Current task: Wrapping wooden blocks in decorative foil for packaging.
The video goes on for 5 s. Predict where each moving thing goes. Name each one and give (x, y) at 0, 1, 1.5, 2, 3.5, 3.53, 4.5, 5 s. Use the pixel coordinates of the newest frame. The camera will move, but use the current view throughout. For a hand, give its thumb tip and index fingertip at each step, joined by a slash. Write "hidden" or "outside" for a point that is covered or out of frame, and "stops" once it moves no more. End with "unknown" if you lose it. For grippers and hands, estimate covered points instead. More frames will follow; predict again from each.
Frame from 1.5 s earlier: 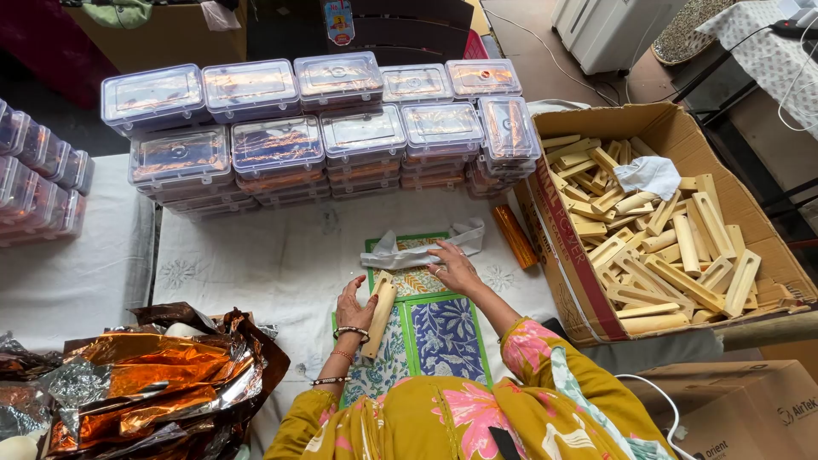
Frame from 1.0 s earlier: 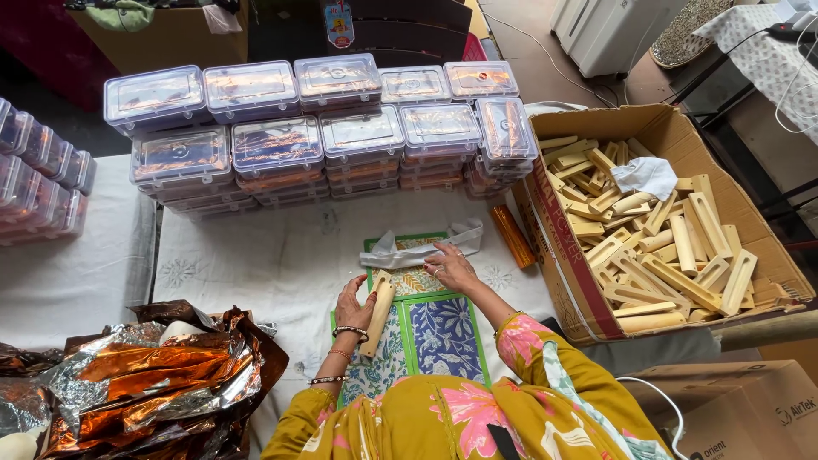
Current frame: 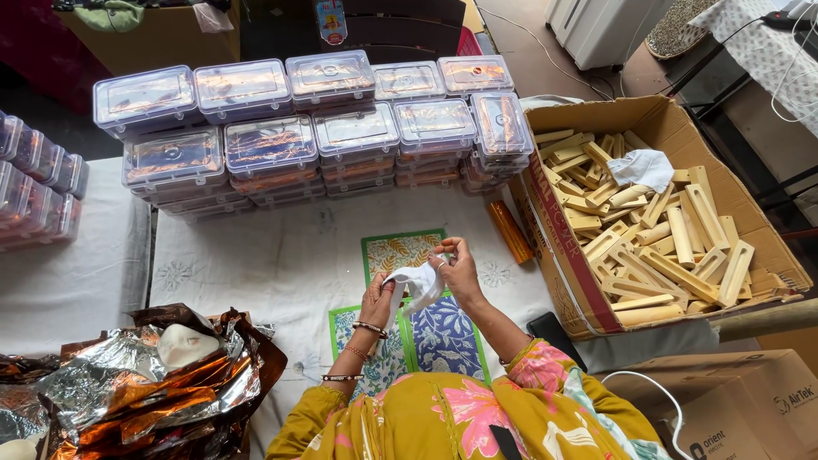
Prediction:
white wiping cloth: (417, 281) (430, 304) (395, 285) (437, 240) (442, 293) (442, 292) (432, 281) (410, 307)
slotted half-round wooden block: (395, 298) (379, 304) (408, 261) (406, 266) (347, 264) stops
slotted half-round wooden block: (372, 292) (372, 294) hidden hidden (384, 308) (385, 307) (406, 284) (429, 331)
left hand: (392, 279)/(397, 281) (373, 333)/(358, 301) (379, 277)/(400, 282) (397, 283)/(408, 283) (392, 330)/(365, 313) (391, 330)/(366, 315) (414, 312)/(399, 282) (395, 311)/(396, 298)
right hand: (429, 254)/(440, 245) (448, 313)/(435, 299) (404, 287)/(404, 262) (449, 230)/(436, 234) (442, 303)/(447, 293) (442, 303)/(447, 293) (446, 264)/(429, 275) (403, 317)/(399, 317)

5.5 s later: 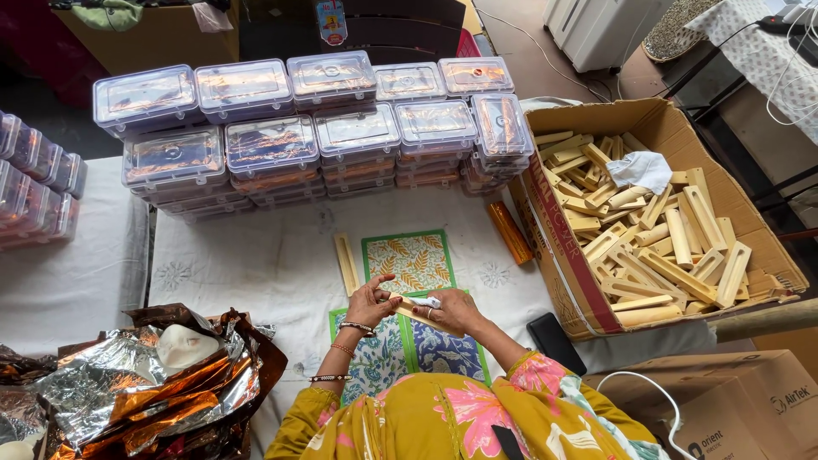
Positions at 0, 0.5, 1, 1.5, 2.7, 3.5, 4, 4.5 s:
white wiping cloth: (426, 303) (453, 285) (450, 300) (449, 299) (468, 276) stops
slotted half-round wooden block: (346, 263) (346, 263) (346, 263) (344, 267) (394, 258) (434, 265) (424, 272) (417, 290)
slotted half-round wooden block: (419, 313) (387, 266) (395, 264) (394, 264) (403, 263) (447, 261) (438, 259) (425, 288)
left hand: (401, 301)/(395, 277) (374, 276)/(361, 266) (367, 280)/(349, 268) (341, 285)/(334, 267) (388, 277)/(380, 259) (427, 283)/(427, 274) (420, 283)/(414, 289) (414, 307)/(411, 285)
right hand: (415, 314)/(431, 315) (448, 289)/(456, 296) (447, 308)/(449, 307) (448, 306)/(449, 303) (460, 292)/(481, 265) (443, 263)/(438, 258) (429, 277)/(423, 263) (424, 306)/(420, 283)

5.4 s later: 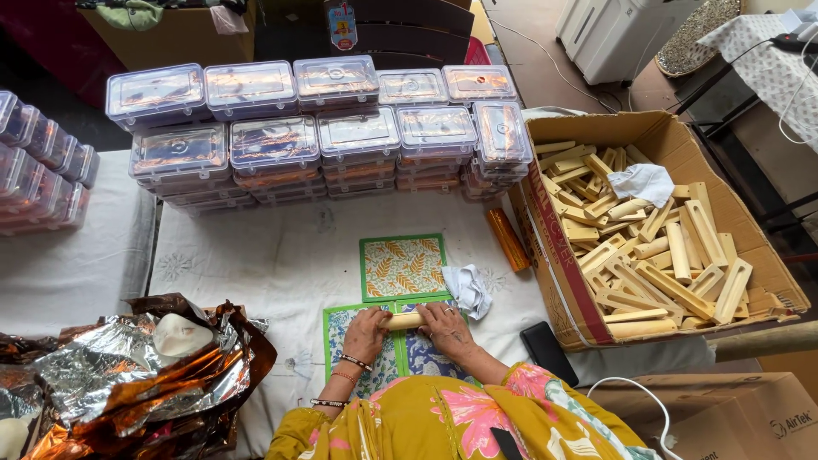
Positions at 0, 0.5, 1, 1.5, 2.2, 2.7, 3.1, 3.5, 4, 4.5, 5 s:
slotted half-round wooden block: (404, 321) (414, 320) (412, 324) (412, 332) (392, 313) (382, 318) (346, 345) stops
slotted half-round wooden block: (404, 316) (410, 311) (405, 313) (404, 315) (395, 295) (390, 296) (380, 304) stops
large crumpled copper-silver foil sheet: (141, 385) (141, 385) (141, 385) (132, 397) (108, 396) (108, 386) (108, 393) (105, 400) (108, 395) (134, 413) (125, 422)
left hand: (387, 329)/(389, 314) (391, 328)/(394, 307) (329, 295)/(312, 270) (201, 350)/(176, 349) (217, 337)/(194, 328) (187, 368)/(167, 382) (213, 393)/(188, 388) (216, 392)/(192, 385) (217, 392)/(194, 386) (234, 380)/(212, 371) (228, 384)/(216, 381)
right hand: (420, 330)/(418, 304) (433, 321)/(423, 301) (439, 319)/(422, 301) (433, 318)/(419, 301) (418, 306)/(413, 284) (413, 310)/(413, 280) (316, 307)/(313, 289) (215, 347)/(195, 329) (207, 347)/(198, 316) (252, 398)/(228, 369) (212, 399)/(186, 372)

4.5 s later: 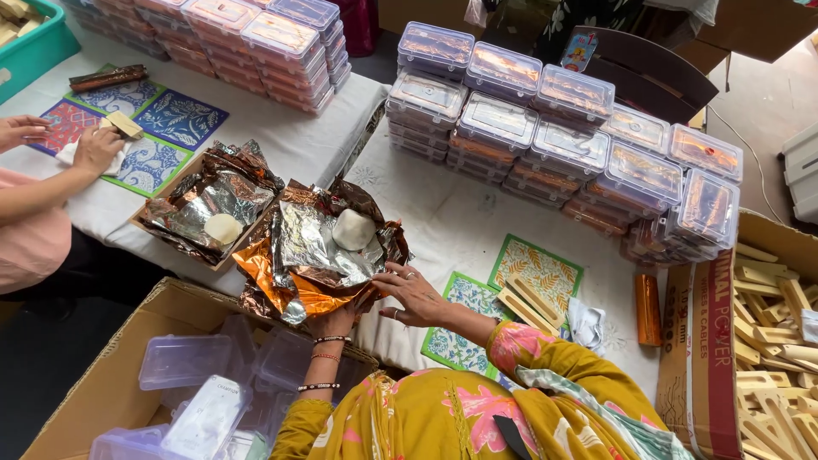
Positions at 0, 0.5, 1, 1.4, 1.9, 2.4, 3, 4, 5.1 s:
large crumpled copper-silver foil sheet: (294, 271) (289, 273) (291, 274) (296, 275) (291, 274) (284, 272) (289, 269) (305, 261) (333, 264)
copper-silver foil sheet: hidden hidden hidden hidden hidden (352, 271) (359, 264) (502, 242) (561, 266)
left hand: (355, 294)/(344, 276) (351, 294)/(343, 286) (347, 299)/(333, 280) (335, 303)/(330, 299) (330, 292)/(316, 304) (331, 287)/(308, 261) (320, 293)/(307, 265) (314, 260)/(286, 250) (345, 244)/(338, 224)
right hand: (380, 312)/(373, 280) (360, 294)/(352, 262) (356, 302)/(342, 293) (350, 292)/(346, 274) (359, 276)/(359, 276) (356, 292)/(358, 279) (367, 272)/(367, 270) (544, 256)/(534, 251) (586, 307)/(586, 307)

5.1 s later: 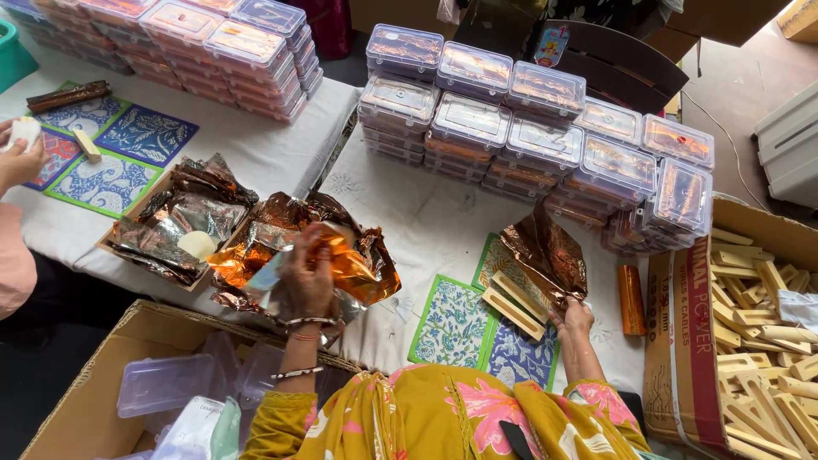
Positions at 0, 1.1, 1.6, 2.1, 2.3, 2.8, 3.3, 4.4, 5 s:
large crumpled copper-silver foil sheet: (313, 266) (314, 261) (266, 275) (261, 266) (258, 265) (260, 261) (261, 264) (320, 269) (320, 269)
copper-silver foil sheet: (544, 256) (398, 251) (361, 296) (354, 300) (354, 300) (353, 296) (355, 298) (475, 272) (471, 278)
orange-silver foil sheet: hidden (371, 302) (339, 345) (335, 343) (335, 340) hidden hidden (436, 269) (431, 273)
white stone weight: (335, 234) (335, 234) (335, 234) (322, 229) (322, 230) (306, 228) (311, 234) (323, 249) (323, 249)
left hand: (325, 245)/(316, 225) (344, 226)/(352, 221) (305, 286)/(309, 273) (303, 285)/(309, 275) (306, 286)/(310, 278) (309, 274)/(313, 266) (305, 272)/(312, 261) (454, 308)/(474, 290) (447, 322)/(461, 298)
right hand: (571, 295)/(571, 295) (435, 284)/(430, 276) (351, 237)/(340, 229) (333, 244)/(308, 218) (332, 250)/(315, 215) (309, 255)/(306, 213) (330, 255)/(327, 230) (535, 324)/(537, 315) (528, 336)/(535, 304)

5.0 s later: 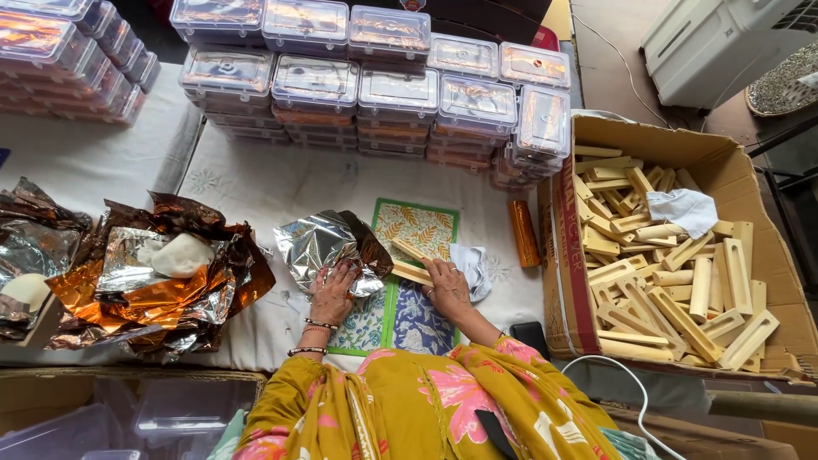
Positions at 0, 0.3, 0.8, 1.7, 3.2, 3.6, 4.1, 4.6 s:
slotted half-round wooden block: (414, 253) (416, 260) (417, 259) (418, 262) (428, 269) stops
copper-silver foil sheet: (363, 245) (362, 239) (388, 193) (385, 195) (461, 209) (473, 206) (460, 207) (456, 212)
orange-silver foil sheet: (320, 250) (316, 247) (325, 205) (332, 214) (351, 216) (384, 211) (352, 209) (357, 250)
left hand: (347, 295)/(356, 268) (345, 284)/(355, 261) (363, 245)/(364, 222) (347, 236)/(360, 220) (341, 213)/(353, 207) (355, 203)/(362, 195) (334, 187)/(337, 170) (366, 260)/(378, 247)
right hand: (424, 290)/(424, 258) (432, 284)/(435, 264) (432, 286)/(437, 264) (435, 293)/(438, 267) (482, 241)/(475, 237) stops

